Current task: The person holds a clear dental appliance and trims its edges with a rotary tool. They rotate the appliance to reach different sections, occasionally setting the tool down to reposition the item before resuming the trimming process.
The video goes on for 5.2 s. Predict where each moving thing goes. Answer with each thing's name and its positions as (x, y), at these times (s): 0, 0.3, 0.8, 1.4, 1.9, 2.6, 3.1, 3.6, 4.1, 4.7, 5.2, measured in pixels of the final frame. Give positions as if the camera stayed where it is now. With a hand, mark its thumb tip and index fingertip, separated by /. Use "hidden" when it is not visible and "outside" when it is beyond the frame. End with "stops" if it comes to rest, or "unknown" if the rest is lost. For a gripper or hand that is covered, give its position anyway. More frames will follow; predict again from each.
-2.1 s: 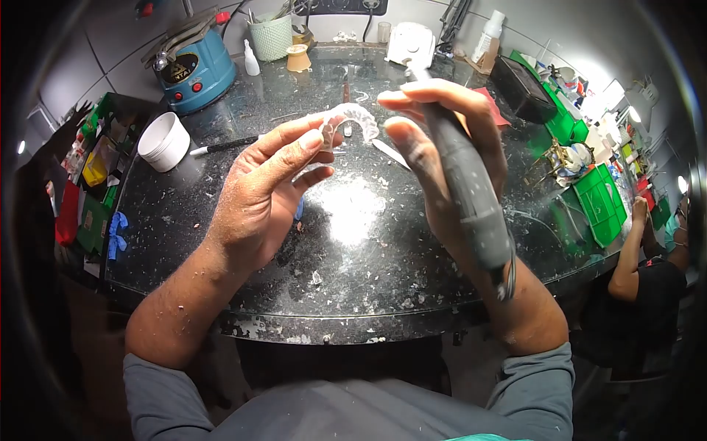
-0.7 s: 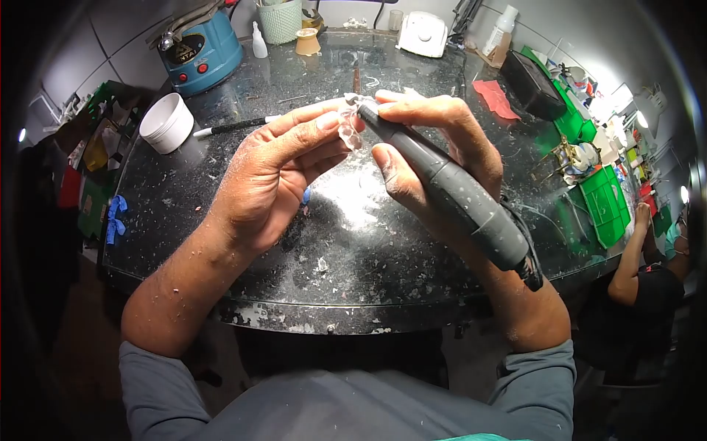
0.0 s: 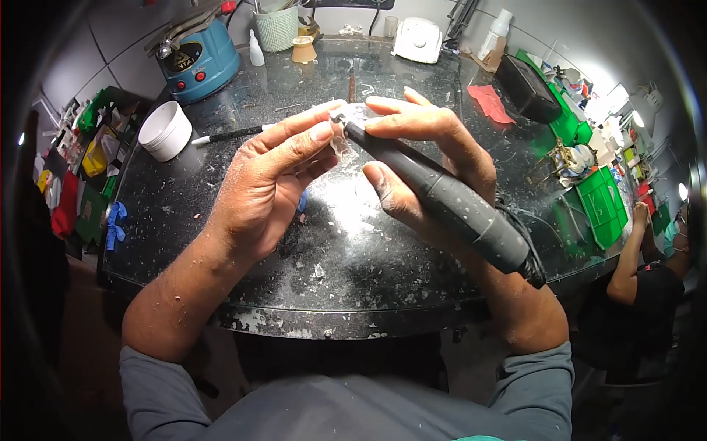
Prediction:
clear dental appliance: (341, 129) (341, 122) (345, 115) (344, 128) (344, 130) (345, 125) (343, 122) (337, 133) (334, 145) (330, 124) (342, 124)
dark gray rotary tool: (442, 193) (446, 195) (440, 198) (435, 204) (434, 199) (448, 196) (472, 186) (411, 218) (419, 220) (429, 198) (487, 184)
left hand: (313, 128)/(333, 105) (316, 129)/(335, 104) (315, 127)/(333, 101) (320, 132)/(339, 105) (320, 133)/(336, 103) (325, 139)/(337, 103) (319, 130)/(335, 102) (328, 142)/(351, 120) (311, 130)/(333, 133) (321, 134)/(342, 110) (305, 124)/(322, 103)
right hand: (377, 161)/(384, 118) (378, 163)/(386, 120) (378, 168)/(383, 124) (375, 165)/(383, 125) (380, 162)/(384, 121) (389, 161)/(395, 116) (395, 138)/(419, 90) (369, 172)/(355, 148) (368, 173)/(357, 157) (380, 154)/(369, 140) (399, 151)/(397, 112)

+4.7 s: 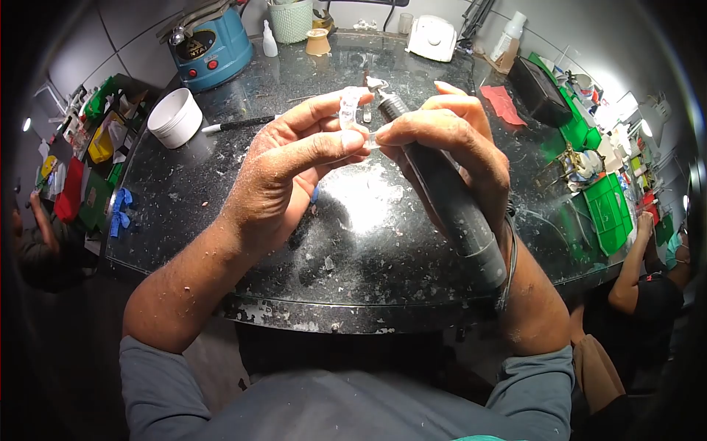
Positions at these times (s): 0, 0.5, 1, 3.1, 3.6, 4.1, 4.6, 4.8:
clear dental appliance: (350, 115) (363, 116) (368, 112) hidden hidden hidden (374, 128) (379, 144)
dark gray rotary tool: (447, 193) (506, 182) (498, 180) hidden hidden hidden (474, 160) (473, 157)
left hand: (341, 124)/(361, 101) (326, 113)/(342, 93) (333, 128)/(341, 92) unknown
right hand: (400, 147)/(391, 133) (420, 145)/(420, 106) (418, 148)/(427, 118) unknown

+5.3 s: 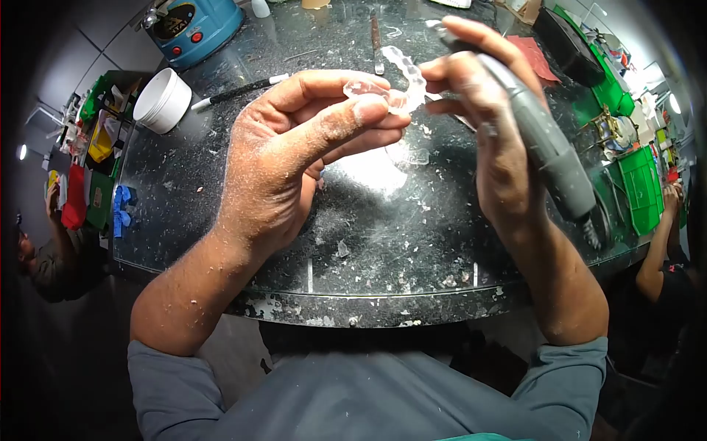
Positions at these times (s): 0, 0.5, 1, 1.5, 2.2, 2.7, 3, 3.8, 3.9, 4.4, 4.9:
clear dental appliance: (402, 94) (362, 73) (363, 71) (380, 59) (372, 60) (388, 60) (392, 71) (391, 55) (404, 44) (383, 58) (375, 83)
dark gray rotary tool: (532, 119) (496, 187) (488, 188) (517, 177) (497, 190) (563, 153) (539, 73) outside outside outside (516, 148)
left hand: (356, 100)/(373, 81) (361, 113)/(354, 89) (358, 114)/(352, 82) (350, 110)/(351, 74) (353, 111)/(349, 70) (359, 105)/(356, 72) (358, 98)/(360, 77) (346, 78)/(356, 51) (344, 72)/(359, 46) (324, 61)/(349, 51) (357, 95)/(377, 65)
right hand: (465, 68)/(451, 27) (420, 145)/(425, 85) (416, 147)/(420, 80) (440, 143)/(438, 79) (394, 171)/(409, 106) (467, 91)/(468, 37) (482, 21)/(479, 19) outside outside outside (417, 107)/(435, 50)

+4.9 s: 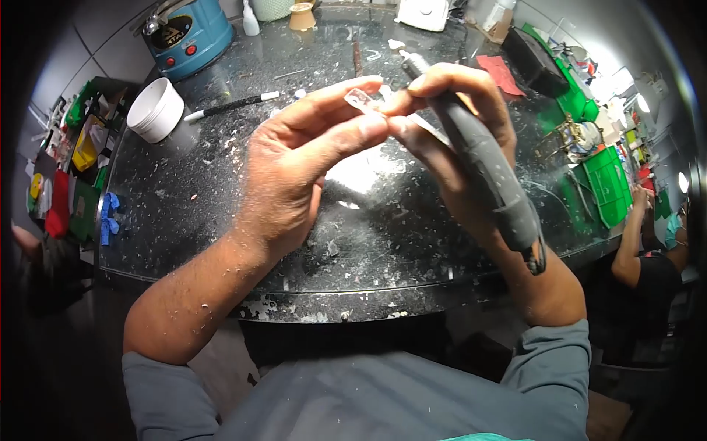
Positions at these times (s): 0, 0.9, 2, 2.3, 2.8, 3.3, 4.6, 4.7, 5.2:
clear dental appliance: (370, 103) (365, 98) (352, 112) (354, 113) (353, 116) (355, 113) (374, 86) (374, 86) (367, 95)
dark gray rotary tool: (479, 150) (466, 189) (457, 207) (460, 206) (453, 209) (456, 203) (475, 189) (480, 185) (470, 197)
left hand: (357, 111)/(370, 87) (352, 131)/(356, 98) (353, 125)/(349, 116) (356, 126)/(351, 118) (352, 121)/(348, 119) (351, 127)/(348, 121) (355, 126)/(360, 93) stops
right hand: (401, 122)/(418, 78) (389, 179)/(401, 129) (388, 179)/(403, 130) (389, 177)/(403, 127) (389, 176)/(397, 130) (386, 178)/(390, 132) (402, 179)/(402, 123) (400, 179)/(401, 126) (399, 170)/(405, 121)

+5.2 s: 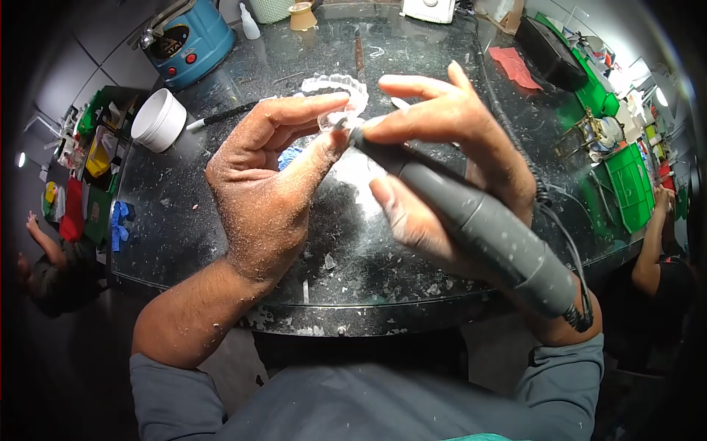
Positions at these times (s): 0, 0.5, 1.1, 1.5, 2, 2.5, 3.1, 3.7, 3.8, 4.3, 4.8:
dark gray rotary tool: (467, 215) (460, 231) (463, 220) (470, 214) (478, 208) (485, 206) (476, 213) (483, 204) (482, 208) (482, 212) (499, 201)
left hand: (341, 134)/(338, 101) (342, 133)/(338, 105) (340, 134)/(334, 103) (342, 131)/(331, 94) (335, 137)/(332, 97) (338, 135)/(334, 94) (340, 128)/(329, 97) (344, 131)/(331, 97) (342, 132)/(327, 97) (339, 129)/(326, 88) (344, 130)/(329, 86)
right hand: (386, 182)/(385, 128) (383, 184)/(382, 129) (381, 189)/(381, 127) (391, 179)/(389, 120) (387, 190)/(386, 128) (393, 187)/(391, 128) (395, 181)/(391, 123) (396, 176)/(397, 120) (399, 176)/(400, 114) (399, 174)/(401, 114) (412, 158)/(414, 98)

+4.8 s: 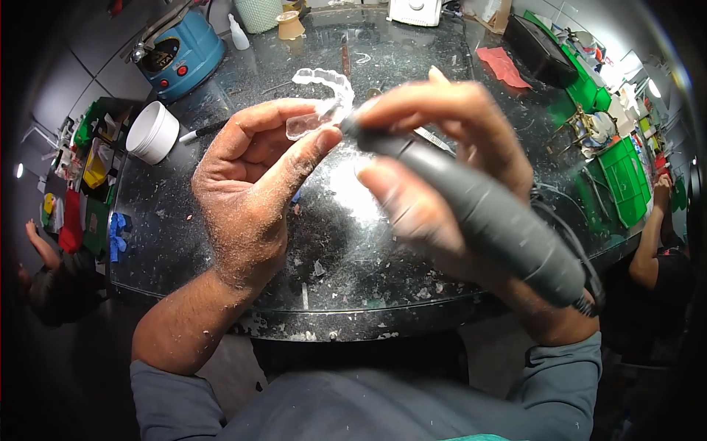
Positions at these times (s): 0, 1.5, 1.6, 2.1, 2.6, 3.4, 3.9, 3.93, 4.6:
clear dental appliance: (335, 103) (346, 130) (337, 123) (330, 112) (329, 114) (329, 121) stops
dark gray rotary tool: (475, 204) (488, 156) (519, 148) (486, 176) (483, 184) (466, 217) (499, 180) (504, 174) (494, 172)
left hand: (322, 140)/(307, 98) (340, 158)/(314, 77) (325, 148)/(302, 72) (303, 138)/(283, 69) (315, 149)/(302, 94) (322, 154)/(309, 110) (323, 150)/(317, 109) stops
right hand: (386, 166)/(385, 106) (403, 116)/(389, 80) (433, 90)/(404, 61) (420, 167)/(400, 106) (407, 174)/(394, 116) (386, 196)/(387, 135) (422, 153)/(411, 93) (427, 151)/(413, 93) (431, 163)/(389, 105)

